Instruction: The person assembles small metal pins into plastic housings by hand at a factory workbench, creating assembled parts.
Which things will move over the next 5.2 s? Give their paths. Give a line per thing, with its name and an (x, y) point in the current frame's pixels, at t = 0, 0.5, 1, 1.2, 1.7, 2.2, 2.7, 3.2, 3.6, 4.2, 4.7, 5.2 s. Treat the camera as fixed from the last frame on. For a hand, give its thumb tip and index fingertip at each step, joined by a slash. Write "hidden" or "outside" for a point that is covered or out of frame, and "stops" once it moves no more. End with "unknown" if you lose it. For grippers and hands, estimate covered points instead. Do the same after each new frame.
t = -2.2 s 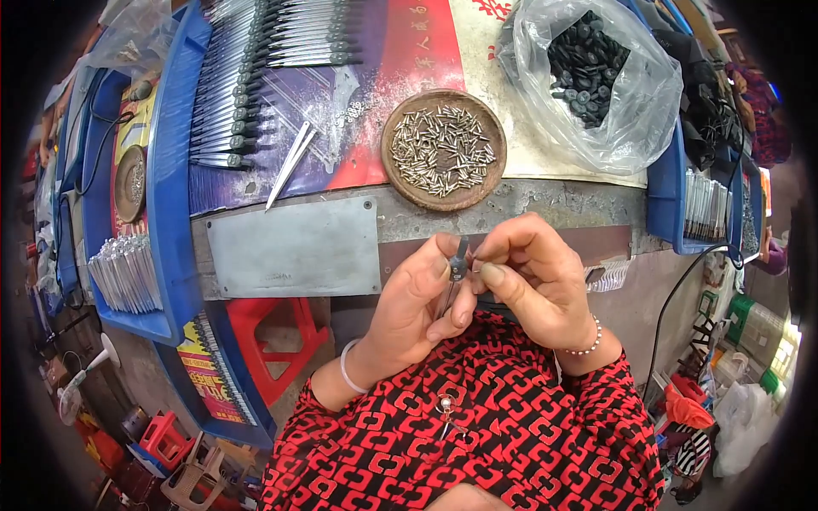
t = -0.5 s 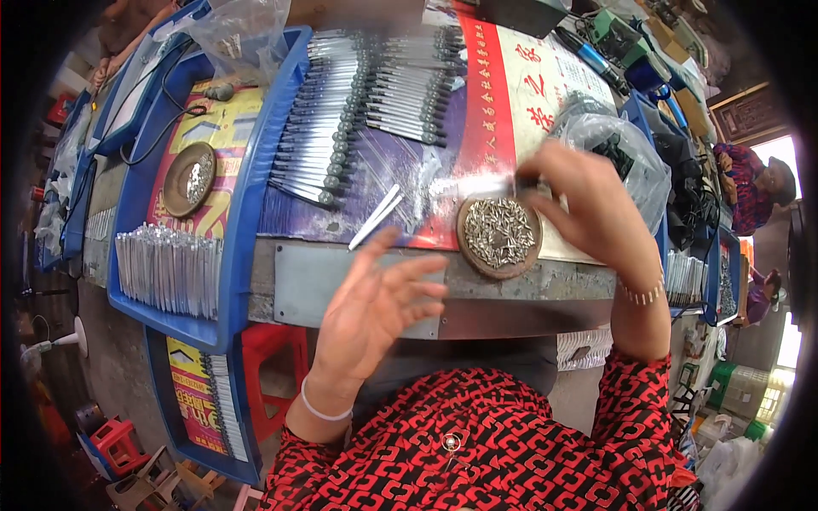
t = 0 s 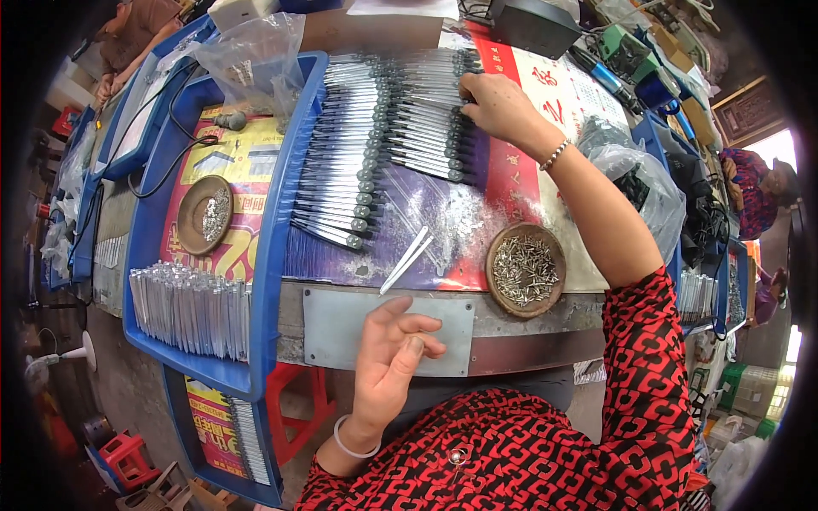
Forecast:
metal compass with black head: (437, 98) (453, 105) (453, 105) hidden hidden hidden hidden hidden hidden hidden hidden hidden
silver metal compass leg: (405, 255) (405, 255) (415, 239) (411, 237) (401, 231) (441, 261) (480, 322) (500, 347) (538, 355) stops
silver compass leg with dark tip: hidden hidden hidden hidden hidden hidden hidden hidden (616, 354) (561, 373) (552, 357) (555, 365)
left hand: (417, 342)/(405, 301) (422, 343)/(422, 312) (404, 266)/(409, 235) (402, 249)/(410, 219) (387, 250)/(398, 220) (426, 293)/(432, 264) (474, 340)/(488, 317) (494, 357)/(507, 341) (532, 364)/(544, 347) (536, 370)/(537, 360) (532, 370)/(528, 364) (531, 370)/(533, 353)
right hand: (471, 105)/(471, 98) (499, 109)/(501, 98) (563, 353)/(570, 332) (553, 380)/(560, 363) (658, 334)/(664, 326) (668, 294)/(671, 292) (666, 290)/(670, 290) (680, 294)/(685, 286) (616, 361)/(618, 332) (568, 361)/(556, 358) (546, 367)/(548, 354) (548, 372)/(550, 363)

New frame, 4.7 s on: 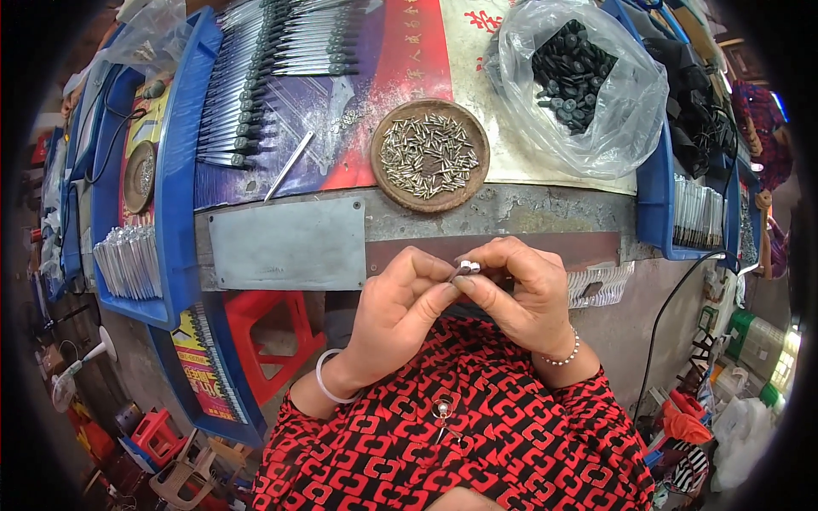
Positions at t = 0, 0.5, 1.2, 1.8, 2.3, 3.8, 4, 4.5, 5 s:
silver metal compass leg: (458, 272) (453, 268) (463, 285) (457, 315) (459, 302) (453, 309) (449, 312) (444, 302) (426, 275)
silver compass leg with dark tip: (473, 268) (478, 279) (476, 283) (464, 316) (468, 301) (459, 311) (455, 313) (449, 303) (433, 276)
black plastic compass head: hidden hidden hidden hidden hidden (472, 269) (461, 285) (450, 274) (433, 245)
left hand: (450, 285)/(447, 277) (444, 285)/(447, 262) (460, 303)/(452, 300) (462, 288)/(463, 299) (445, 274)/(474, 299) (445, 269)/(479, 296) (439, 275)/(474, 299) (423, 263)/(460, 290) (406, 233)/(445, 262)
right hand: (463, 282)/(468, 264) (465, 289)/(471, 276) (465, 294)/(471, 283) (472, 275)/(477, 280) (496, 255)/(499, 251) (487, 238)/(466, 241) (470, 259)/(454, 263) (458, 247)/(441, 254) (441, 215)/(427, 225)

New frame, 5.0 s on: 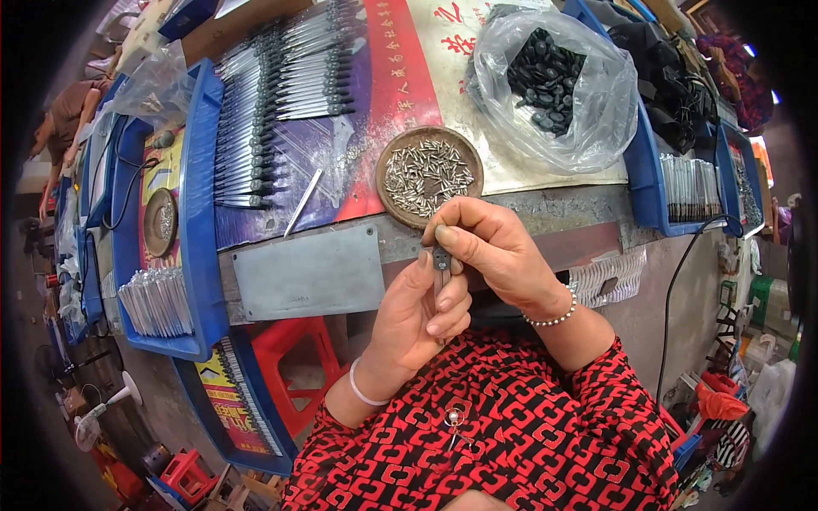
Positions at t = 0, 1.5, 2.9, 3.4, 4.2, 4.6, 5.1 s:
silver metal compass leg: (438, 286) (401, 283) (432, 284) (433, 282) (424, 295) (419, 301) (426, 294)
silver compass leg with dark tip: (445, 286) (407, 282) (437, 283) (438, 281) (429, 295) (424, 301) (432, 295)
black plastic compass head: (441, 258) (402, 251) (435, 248) (438, 245) (444, 275) (422, 273) (430, 267)
left hand: (416, 251)/(454, 272) (380, 244)/(413, 261) (408, 241)/(446, 253) (413, 246)/(445, 246) (425, 285)/(458, 266) (401, 270)/(437, 284) (405, 259)/(443, 278)
right hand: (444, 230)/(433, 241) (438, 171)/(439, 162) (456, 253)/(456, 247) (450, 251)/(453, 244) (439, 282)/(433, 275) (461, 180)/(463, 166) (451, 159)/(459, 155)

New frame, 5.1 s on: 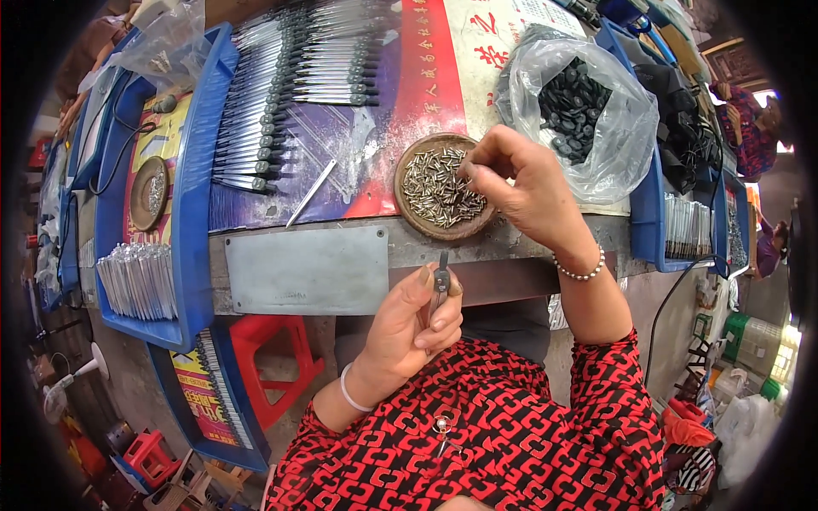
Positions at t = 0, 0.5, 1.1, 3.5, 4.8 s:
silver metal compass leg: (436, 304) (432, 306) (433, 300) (338, 43) hidden
silver compass leg with dark tip: (441, 305) (438, 308) (439, 301) (339, 47) hidden
black plastic compass head: (442, 277) (439, 276) (440, 269) (370, 41) hidden
small metal pin: (465, 170) (453, 178) (455, 252) hidden hidden
left hand: (418, 266)/(454, 290) (415, 265)/(454, 269) (415, 261)/(449, 266) (310, 278)/(327, 250) (298, 191)/(305, 171)
right hand: (475, 170)/(483, 168) (461, 182)/(464, 180) (470, 250)/(460, 237) (376, 41)/(381, 33) (580, 276)/(590, 260)

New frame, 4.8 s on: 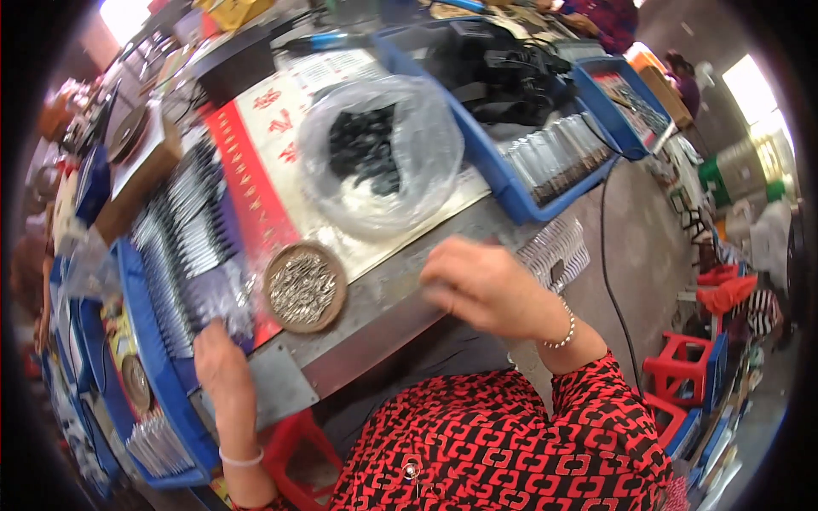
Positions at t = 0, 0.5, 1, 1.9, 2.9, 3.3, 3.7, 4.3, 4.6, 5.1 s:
silver metal compass leg: hidden (262, 338) (328, 347) (380, 353) (371, 376) (374, 375) (367, 378) (364, 373) (370, 368) (375, 378)
silver compass leg with dark tip: hidden hidden hidden (386, 347) (375, 376) (378, 370) (371, 374) (367, 369) (373, 364) (378, 378)
black plastic compass head: hidden hidden hidden hidden hidden hidden hidden (384, 290) (375, 335) (372, 351)
left hand: (222, 342)/(220, 326) (278, 367)/(270, 339) (328, 358)/(328, 334) (384, 367)/(378, 363) (351, 354)/(376, 360) (357, 366)/(387, 373) (351, 368)/(380, 376) (346, 366)/(378, 371) (353, 359)/(380, 363) (357, 361)/(386, 366)
right hand: (437, 297)/(437, 278) (522, 165)/(514, 148) (525, 167)/(521, 151) (382, 363)/(380, 348) (363, 350)/(375, 350) (375, 215)/(378, 203) (376, 189)/(377, 179) (395, 297)/(376, 279) (367, 328)/(372, 325) (359, 325)/(374, 339)

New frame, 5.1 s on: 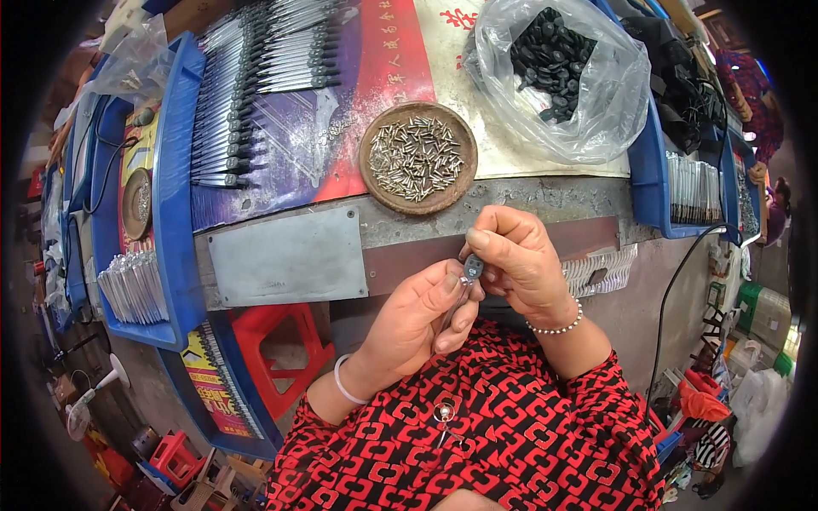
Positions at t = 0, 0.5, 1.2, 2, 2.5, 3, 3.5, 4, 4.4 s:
silver metal compass leg: (456, 299) (444, 308) (421, 283) (386, 255) (393, 264) (401, 267) (408, 269) (412, 276) (416, 298)
silver compass leg with dark tip: (463, 300) (450, 308) (428, 282) (393, 255) (400, 264) (407, 266) (413, 269) (418, 276) (420, 299)
black plastic compass head: (473, 267) (455, 284) (429, 254) (389, 222) (398, 230) (405, 232) (413, 234) (417, 236) (427, 239)
left hand: (448, 270)/(476, 291) (433, 270)/(461, 296) (405, 245)/(442, 266) (363, 218)/(403, 233) (369, 226)/(410, 239) unknown
right hand: (475, 230)/(481, 254) (452, 261)/(460, 274) (419, 225)/(429, 245) (432, 157)/(433, 150) (434, 148)/(433, 131) (435, 149)/(440, 137) (430, 240)/(441, 231) (427, 252)/(442, 240) (432, 252)/(447, 246)

